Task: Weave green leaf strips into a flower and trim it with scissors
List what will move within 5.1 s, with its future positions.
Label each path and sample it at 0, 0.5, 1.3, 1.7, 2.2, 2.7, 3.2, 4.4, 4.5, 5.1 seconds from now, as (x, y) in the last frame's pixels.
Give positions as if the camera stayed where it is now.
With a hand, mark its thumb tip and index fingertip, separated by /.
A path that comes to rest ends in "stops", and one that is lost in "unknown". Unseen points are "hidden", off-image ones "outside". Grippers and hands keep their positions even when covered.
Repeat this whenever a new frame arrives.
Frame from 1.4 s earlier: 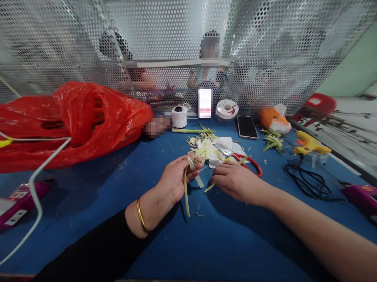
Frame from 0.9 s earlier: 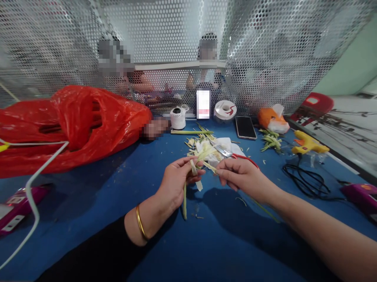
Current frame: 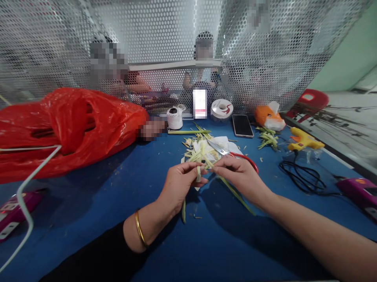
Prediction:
woven green leaf strips: (199, 173) (205, 184) (204, 184) (204, 185) (203, 184) (203, 184) (206, 189) (197, 173) stops
long green leaf strip: (223, 179) (211, 196) (214, 201) (213, 200) (213, 199) (212, 200) (213, 204) (239, 168) (224, 165) (236, 206)
red and yellow scissors: (231, 155) (231, 155) (228, 155) (239, 150) (238, 152) (236, 153) (230, 164) (233, 151) stops
white tissue: (218, 149) (218, 149) (218, 149) (216, 151) (200, 146) stops
left hand: (204, 167)/(206, 167) (216, 179)/(215, 179) (215, 180)/(212, 184) (215, 181)/(211, 185) (211, 180)/(211, 184) (210, 181)/(211, 183) (212, 188)/(213, 191) (205, 166)/(209, 165) (201, 163)/(206, 161) (203, 166)/(207, 162)
right hand: (214, 167)/(215, 174) (211, 168)/(216, 176) (238, 168)/(232, 157) (238, 156)/(232, 145) unknown

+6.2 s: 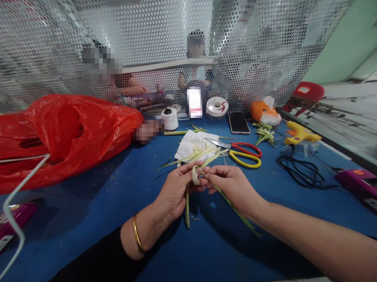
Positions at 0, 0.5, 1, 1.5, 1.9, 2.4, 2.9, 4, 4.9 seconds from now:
long green leaf strip: (227, 200) (227, 201) (223, 199) hidden hidden hidden (221, 209) (216, 226) hidden
left hand: (202, 170)/(204, 163) (202, 172)/(201, 163) (198, 169)/(196, 160) (195, 166)/(193, 158) (196, 169)/(194, 160) (204, 177)/(204, 167) (199, 174)/(199, 165) (198, 175)/(201, 171) (204, 174)/(207, 170)
right hand: (202, 175)/(204, 181) (201, 176)/(205, 184) (206, 174)/(205, 170) (199, 186)/(200, 192) (199, 190)/(203, 195) (202, 196)/(194, 205) (212, 167)/(214, 172) (208, 190)/(203, 191) (207, 174)/(206, 179)

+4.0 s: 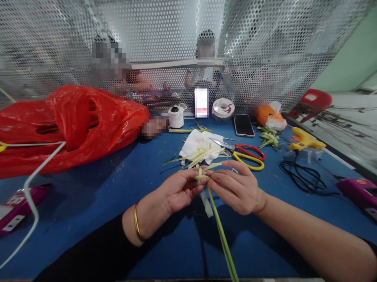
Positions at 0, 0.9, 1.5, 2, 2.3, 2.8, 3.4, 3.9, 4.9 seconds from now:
woven green leaf strips: (200, 175) (204, 174) (206, 172) (206, 172) (207, 173) (207, 175) (207, 173) (209, 174) (209, 175)
left hand: (202, 172)/(206, 168) (209, 171)/(212, 168) (212, 174)/(213, 168) (208, 172)/(214, 166) (209, 172)/(212, 167) (211, 172)/(211, 167) (212, 169)/(211, 166) (212, 171)/(213, 166) (213, 174)/(212, 169)
right hand: (213, 186)/(207, 187) (212, 171)/(211, 176) (211, 173)/(212, 178) (212, 170)/(215, 177) (213, 170)/(214, 176) (212, 171)/(214, 178) (214, 169)/(218, 176) (213, 169)/(220, 177) (215, 162)/(216, 166)

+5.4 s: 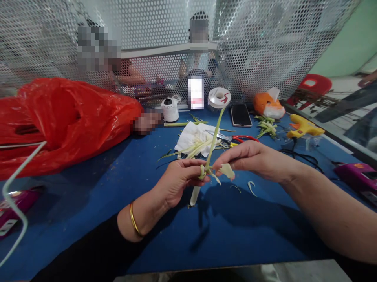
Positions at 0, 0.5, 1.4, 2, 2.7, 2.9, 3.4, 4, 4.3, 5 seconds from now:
right hand: (225, 169)/(215, 168) (217, 157)/(213, 157) (217, 156)/(226, 165) (213, 164)/(220, 171) (205, 164)/(216, 170) (207, 164)/(217, 170) (207, 163)/(218, 170) (210, 164)/(221, 170) (207, 166)/(218, 171) (206, 165)/(213, 172)

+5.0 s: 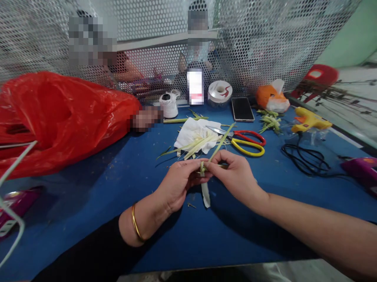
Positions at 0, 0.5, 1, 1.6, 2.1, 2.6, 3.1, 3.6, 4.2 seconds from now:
woven green leaf strips: (203, 168) (203, 166) (203, 165) (201, 167) (201, 163) (203, 166) (201, 162) (202, 164) (208, 173)
left hand: (205, 163)/(212, 160) (204, 160)/(209, 159) (203, 162)/(205, 159) (205, 162)/(206, 159) (200, 161)/(203, 157) (205, 163)/(207, 158) (200, 160)/(202, 155) (203, 162)/(203, 158) (209, 173)/(212, 169)
right hand: (206, 163)/(213, 169) (210, 161)/(209, 166) (207, 162)/(210, 164) (208, 164)/(207, 168) (211, 159)/(212, 163) (209, 163)/(210, 168) (211, 159)/(212, 160) (207, 161)/(210, 165) (204, 158)/(211, 165)

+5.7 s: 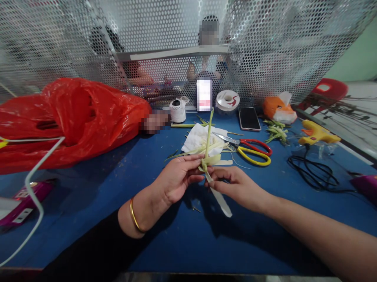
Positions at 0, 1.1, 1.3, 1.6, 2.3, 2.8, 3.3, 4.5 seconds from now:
woven green leaf strips: (205, 164) (228, 207) (231, 207) (233, 214) (235, 224) (208, 169) (204, 166) (205, 169)
left hand: (202, 163)/(208, 157) (230, 198)/(230, 198) (232, 198)/(235, 200) (238, 206)/(241, 209) (243, 219)/(248, 228) (210, 160)/(215, 163) (205, 157)/(210, 159) (206, 161)/(211, 162)
right hand: (210, 183)/(217, 194) (213, 187)/(216, 188) (213, 178)/(217, 181) (212, 168)/(215, 170) (211, 163)/(214, 165) (218, 157)/(220, 158) (198, 182)/(199, 192) (218, 157)/(224, 169)

